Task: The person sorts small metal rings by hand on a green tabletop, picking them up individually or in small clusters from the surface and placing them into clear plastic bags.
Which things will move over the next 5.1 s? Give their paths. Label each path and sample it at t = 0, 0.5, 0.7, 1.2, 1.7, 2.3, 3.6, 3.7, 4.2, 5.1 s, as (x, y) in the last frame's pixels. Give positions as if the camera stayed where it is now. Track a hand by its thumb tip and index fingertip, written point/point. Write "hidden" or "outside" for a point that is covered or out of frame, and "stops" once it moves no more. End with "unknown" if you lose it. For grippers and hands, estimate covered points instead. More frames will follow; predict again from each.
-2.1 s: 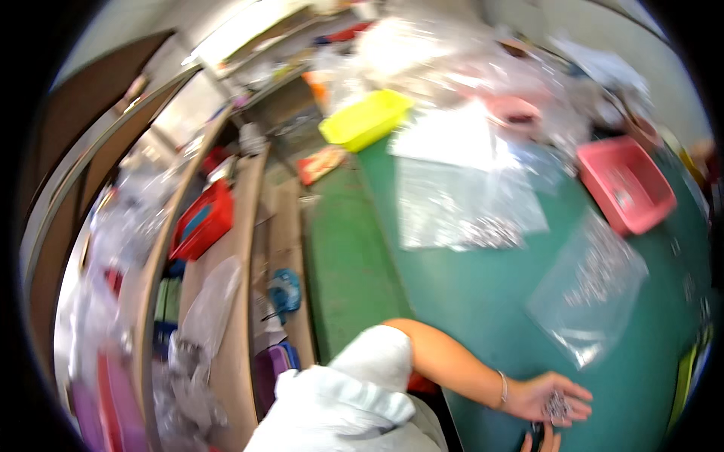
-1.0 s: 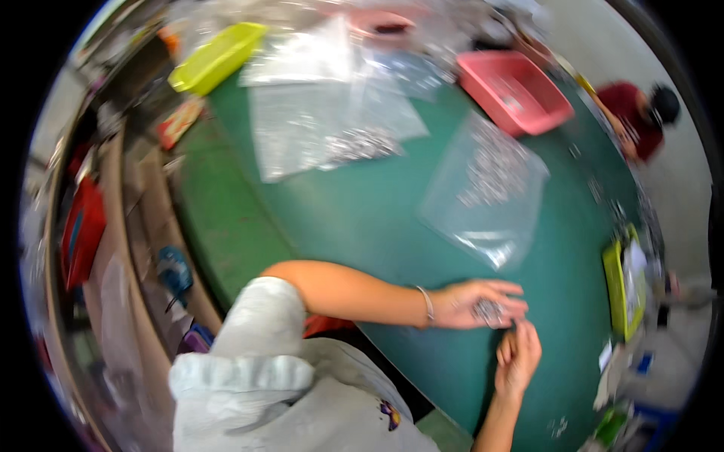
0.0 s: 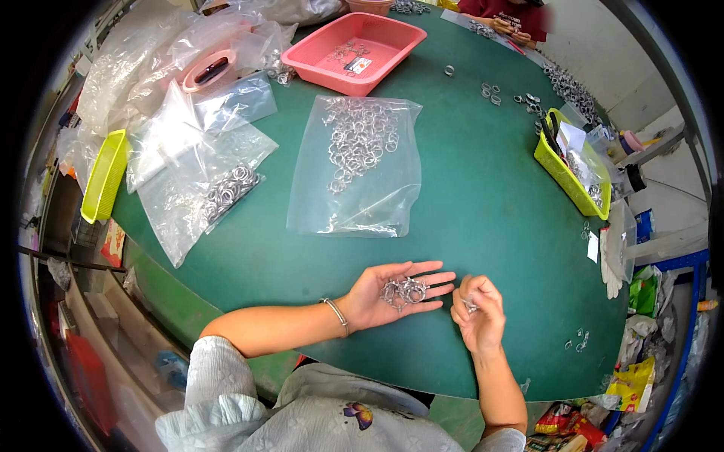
handful of silver metal rings: (404, 292) (406, 296) (405, 299) (406, 300) (405, 299) (404, 303) (403, 312) (402, 310) (400, 308) (395, 309)
small cluster of silver metal rings: (471, 306) (447, 317) (452, 316) (466, 309) (476, 299) (472, 305) (456, 316) (439, 315) (466, 309) (460, 308)
left hand: (412, 261)/(444, 264) (412, 268)/(443, 268) (412, 271)/(444, 269) (414, 274)/(444, 278) (415, 272)/(446, 276) (415, 273)/(446, 281) (419, 276)/(448, 294) (416, 273)/(447, 290) (416, 269)/(450, 283) (419, 270)/(452, 288)
right hand: (471, 295)/(466, 286) (427, 303)/(427, 288) (431, 301)/(432, 289) (444, 292)/(445, 286) (499, 283)/(481, 277) (477, 296)/(468, 281) (427, 314)/(431, 301) (422, 316)/(424, 299) (477, 288)/(465, 290) (471, 299)/(458, 289)

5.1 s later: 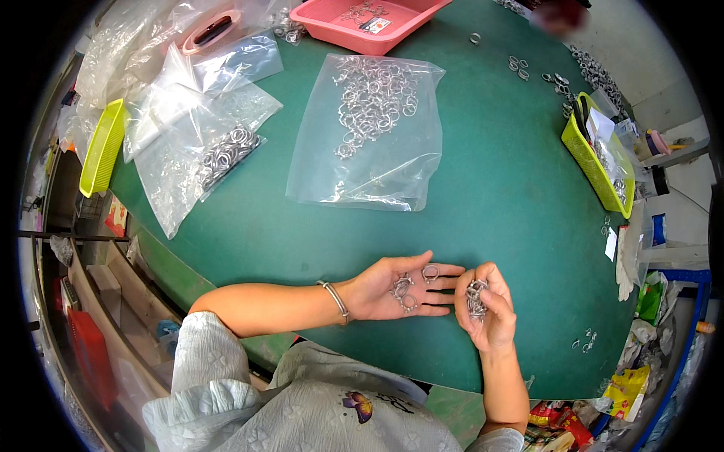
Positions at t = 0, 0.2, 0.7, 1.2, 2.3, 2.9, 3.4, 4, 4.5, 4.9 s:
large clear plastic bag: (368, 132) (368, 132) (368, 132) (368, 132) (368, 118) (370, 117) (408, 141) (489, 261) (519, 254) (495, 242)
handful of silver metal rings: (404, 292) (405, 295) (405, 299) (412, 307) (356, 228) hidden hidden hidden hidden hidden
small cluster of silver metal rings: (476, 298) (475, 294) (473, 305) (421, 319) hidden hidden hidden hidden hidden hidden
left hand: (434, 250)/(468, 273) (434, 252)/(466, 280) (437, 252)/(469, 279) (438, 264)/(466, 290) (358, 206)/(377, 200) (373, 107)/(373, 97) (370, 143)/(369, 62) (457, 50)/(451, 16) (565, 173)/(574, 161) (346, 63)/(328, 36)
right hand: (489, 290)/(475, 276) (450, 295)/(453, 273) (481, 289)/(477, 291) (404, 319)/(411, 304) (408, 200)/(417, 168) (432, 185)/(434, 184) (513, 191)/(509, 199) unknown

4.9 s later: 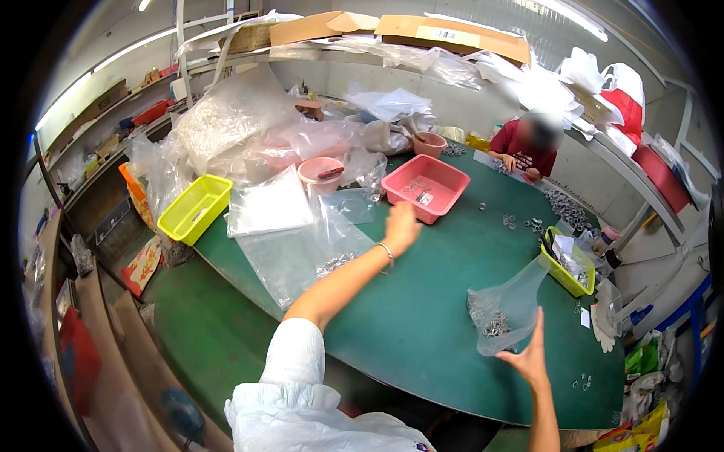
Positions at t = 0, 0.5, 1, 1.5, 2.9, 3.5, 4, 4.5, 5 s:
large clear plastic bag: (506, 311) (469, 317) (556, 298) (508, 340) (508, 327) (503, 340) (507, 349) (526, 342) (552, 332)
small clear plastic bag: (345, 207) (336, 204) (459, 239) (463, 273) (511, 284) (523, 301) (532, 315) (555, 306) (574, 305)
left hand: (417, 226)/(409, 207) (361, 210)/(363, 207) (438, 238)/(447, 234) (475, 294)/(485, 290) (500, 347)/(505, 348) (486, 338)/(492, 337) (483, 389)/(486, 344) (511, 346)/(503, 322) (542, 324)/(543, 315)
right hand: (495, 358)/(541, 308) (479, 328)/(476, 321) (569, 298)/(561, 293) (509, 334)/(497, 310) (521, 326)/(511, 321) (517, 321)/(509, 317) (519, 333)/(514, 331) (527, 358)/(536, 347) (551, 360)/(544, 355)

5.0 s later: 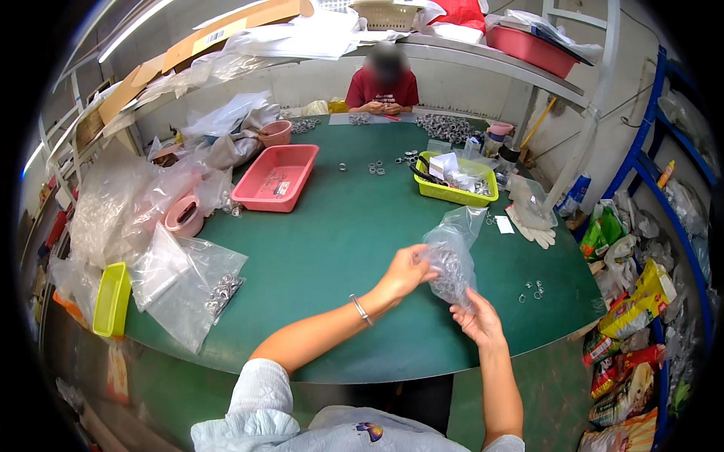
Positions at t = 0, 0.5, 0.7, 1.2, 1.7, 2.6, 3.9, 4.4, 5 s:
large clear plastic bag: (450, 262) (467, 231) (472, 233) (470, 229) (485, 244) (477, 256) (512, 259) (501, 257) (475, 289)
small clear plastic bag: (464, 223) hidden hidden hidden (456, 213) (456, 213) (456, 213) (456, 226) (419, 297)
left hand: (431, 260)/(432, 249) (455, 202)/(458, 204) (470, 214)/(471, 217) (447, 245)/(432, 232) (435, 250)/(433, 232) (465, 254)/(447, 238) (466, 209)/(466, 189) (447, 215)/(441, 209) (435, 261)/(418, 274)
right hand: (469, 290)/(460, 287) (490, 254)/(496, 243) (479, 243)/(492, 229) (499, 233)/(498, 226) (519, 251)/(517, 244) (493, 257)/(479, 250) (521, 261)/(505, 246) (514, 256)/(493, 244) (489, 285)/(458, 270)

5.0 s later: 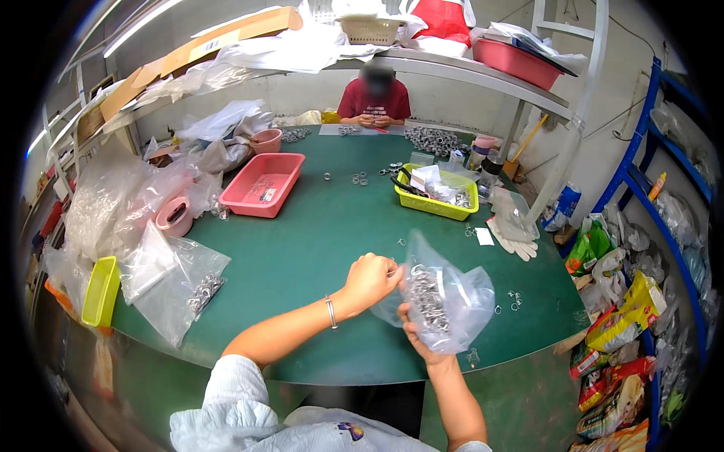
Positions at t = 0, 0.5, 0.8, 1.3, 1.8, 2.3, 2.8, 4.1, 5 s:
large clear plastic bag: (445, 297) (429, 306) (429, 303) (433, 301) (427, 318) (428, 313) (417, 283) (466, 276) (444, 273)
small clear plastic bag: (390, 303) (386, 312) (384, 306) (380, 297) (372, 292) (370, 298) (365, 302) (301, 289) (298, 285)
left hand: (405, 268)/(389, 280) (398, 291)/(388, 296) (406, 303)/(404, 300) (371, 294)/(366, 292) (369, 280)/(359, 281) (374, 267)/(369, 267) (371, 266)/(373, 262) (329, 280)/(328, 264) (330, 303)/(318, 281)
right hand: (459, 294)/(427, 277) (440, 302)/(423, 294) (442, 309)/(428, 299) (444, 306)/(428, 294) (444, 314)/(416, 306) (446, 318)/(417, 312) (440, 287)/(411, 287) (495, 289)/(485, 292) (347, 309)/(342, 285)

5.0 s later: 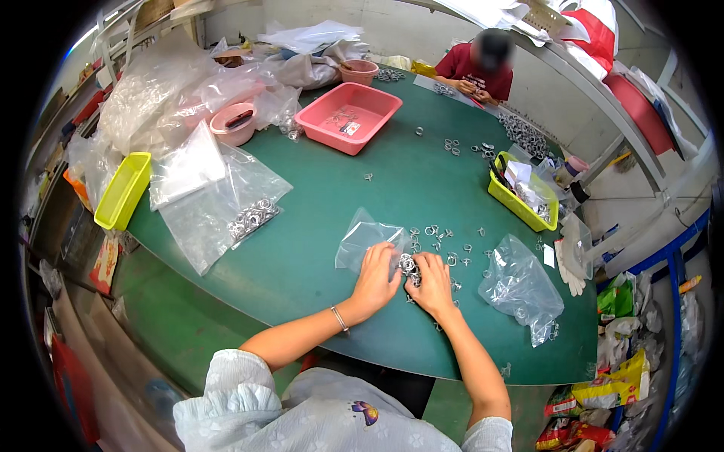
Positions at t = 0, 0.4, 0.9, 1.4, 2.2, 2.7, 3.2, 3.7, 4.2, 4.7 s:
large clear plastic bag: (520, 288) (520, 288) (520, 288) (520, 288) (554, 295) (559, 282) (559, 282) (559, 282) (559, 282) (544, 293)
small clear plastic bag: (368, 242) (365, 234) (393, 246) (379, 214) (317, 196) (328, 201) stops
heap of silver metal rings: (408, 267) (413, 264) (408, 255) (372, 233) (318, 200) (323, 205) stops
left hand: (399, 273)/(395, 246) (403, 266)/(409, 247) (404, 242)/(413, 223) (368, 180)/(381, 178) (304, 181)/(302, 161) (392, 257)/(405, 234) (399, 277)/(403, 246) (406, 281)/(410, 250) (453, 276)/(461, 246) (518, 264)/(520, 263)
right hand: (409, 282)/(413, 256) (412, 248)/(402, 245) (400, 233)/(388, 225) (379, 229)/(362, 218) (530, 296)/(530, 288) (506, 264)/(509, 244) outside/(485, 450) outside (550, 340)/(577, 318) (574, 324)/(576, 316)

